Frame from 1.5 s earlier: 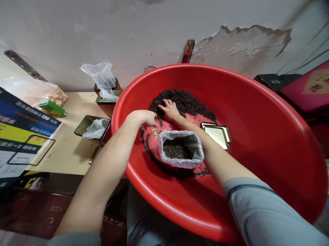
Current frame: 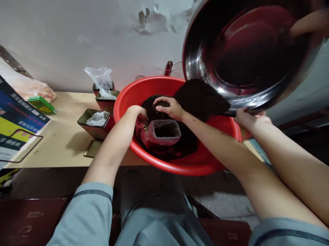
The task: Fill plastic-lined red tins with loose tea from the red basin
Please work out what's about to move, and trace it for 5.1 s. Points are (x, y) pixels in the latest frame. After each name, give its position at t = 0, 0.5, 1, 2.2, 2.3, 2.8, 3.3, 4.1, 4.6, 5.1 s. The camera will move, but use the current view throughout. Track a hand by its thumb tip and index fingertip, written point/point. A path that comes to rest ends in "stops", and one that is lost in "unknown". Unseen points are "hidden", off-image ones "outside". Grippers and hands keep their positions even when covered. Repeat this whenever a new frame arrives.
right hand: (156, 108)/(153, 105) (159, 136)/(153, 132) (156, 130)/(159, 129) (174, 110)/(175, 102) (175, 110)/(175, 103) (170, 109)/(166, 104) (160, 134)/(159, 132) (165, 134)/(161, 136) (167, 109)/(167, 101) (169, 117)/(167, 110)

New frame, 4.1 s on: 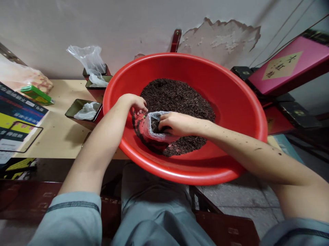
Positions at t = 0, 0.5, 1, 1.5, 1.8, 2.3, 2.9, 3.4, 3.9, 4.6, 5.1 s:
left hand: (147, 113)/(147, 108) (147, 112)/(146, 109) (145, 111)/(144, 108) (145, 112)/(144, 110) (145, 111)/(144, 109) (146, 112)/(144, 108) (147, 112)/(144, 109) (147, 112)/(145, 109) (149, 114)/(147, 108) (149, 113)/(147, 107) (178, 73)/(177, 57)
right hand: (164, 129)/(159, 131) (169, 98)/(170, 88) (172, 106)/(171, 98) (176, 97)/(173, 92) (169, 104)/(164, 99) (156, 127)/(155, 128) (163, 123)/(158, 126) (170, 106)/(165, 106) (176, 107)/(179, 100) (173, 94)/(171, 90) (147, 117)/(148, 109)

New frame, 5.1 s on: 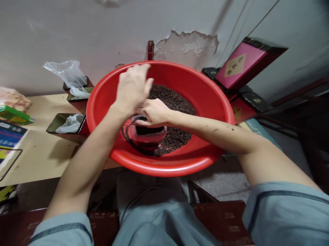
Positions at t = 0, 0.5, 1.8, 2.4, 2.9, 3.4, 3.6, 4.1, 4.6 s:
red tea tin: (150, 135) (150, 135) (150, 135) (150, 135) (152, 132) (144, 131) stops
clear plastic liner bag: (150, 129) (150, 129) (150, 129) (150, 129) (153, 128) (144, 121) (144, 120) (147, 122) (147, 123)
left hand: (153, 79)/(150, 65) (151, 94)/(150, 83) (138, 115)/(139, 108) (141, 117)/(142, 110) (148, 140)/(150, 105) (135, 133)/(142, 97) (134, 134)/(140, 98) (136, 136)/(145, 99) (137, 136)/(144, 100)
right hand: (133, 121)/(133, 114) (149, 102)/(153, 98) (146, 121)/(144, 124) (157, 122)/(151, 129) (158, 138)/(147, 109) (150, 131)/(141, 106) (149, 132)/(140, 106) (150, 135)/(141, 108) (151, 134)/(143, 109)

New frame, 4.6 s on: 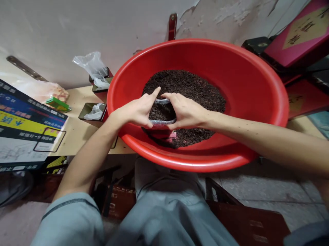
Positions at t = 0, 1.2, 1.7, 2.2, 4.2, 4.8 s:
red tea tin: (161, 122) (155, 134) stops
clear plastic liner bag: (162, 113) (157, 106) (157, 106) (159, 110) (157, 118) (166, 115)
left hand: (151, 126)/(160, 88) (132, 101)/(136, 88) (126, 93)/(127, 83) (139, 97)/(137, 99) (162, 128)/(161, 126) (166, 122)/(165, 125)
right hand: (166, 125)/(159, 98) (176, 93)/(178, 78) (185, 79)/(182, 69) (183, 103)/(186, 100) (162, 130)/(164, 127) (158, 123)/(166, 116)

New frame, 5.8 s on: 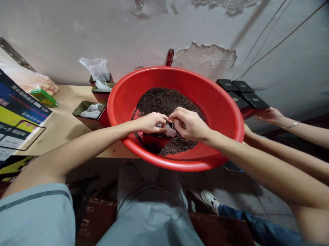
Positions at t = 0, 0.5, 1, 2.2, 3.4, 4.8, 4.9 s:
red tea tin: (156, 137) (159, 135) (162, 132) (170, 124) (168, 131) (158, 132) (156, 132)
clear plastic liner bag: (167, 130) (166, 130) (166, 130) (166, 129) (166, 129) (156, 127) (149, 128)
black and gold tin lid: hidden hidden hidden hidden (176, 112) (174, 115) (164, 123)
left hand: (165, 130)/(161, 132) (161, 138)/(162, 136) (163, 136)/(162, 136) (164, 133)/(163, 134) (162, 134)/(164, 135) (163, 144)/(167, 141) (165, 152)/(165, 146)
right hand: (168, 124)/(167, 124) (170, 122)/(168, 122) (174, 113)/(185, 106) (169, 116)/(173, 106) (176, 117)/(175, 110) (173, 130)/(172, 112) (168, 134)/(163, 117)

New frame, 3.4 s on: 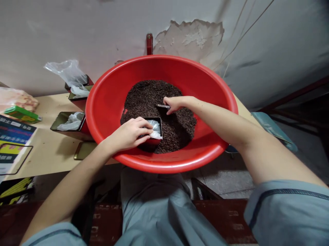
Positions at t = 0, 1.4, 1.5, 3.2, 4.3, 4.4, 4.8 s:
red tea tin: (151, 134) (144, 134) (141, 135) (196, 104) (236, 80) (236, 81) (248, 75)
clear plastic liner bag: (154, 128) (143, 128) (136, 130) hidden hidden hidden hidden
black and gold tin lid: (163, 107) (156, 114) (146, 125) (209, 72) (246, 64) (247, 65) (261, 62)
left hand: (149, 135)/(153, 135) (153, 145)/(157, 140) (155, 154)/(155, 146) (246, 108)/(243, 89) (159, 123)/(161, 115) (158, 123)/(160, 115) (136, 118)/(138, 102)
right hand: (166, 111)/(164, 103) (161, 128)/(158, 109) (156, 134)/(149, 116) (171, 96)/(168, 70) (230, 75)/(243, 66) (229, 74)/(242, 65) (180, 88)/(175, 81)

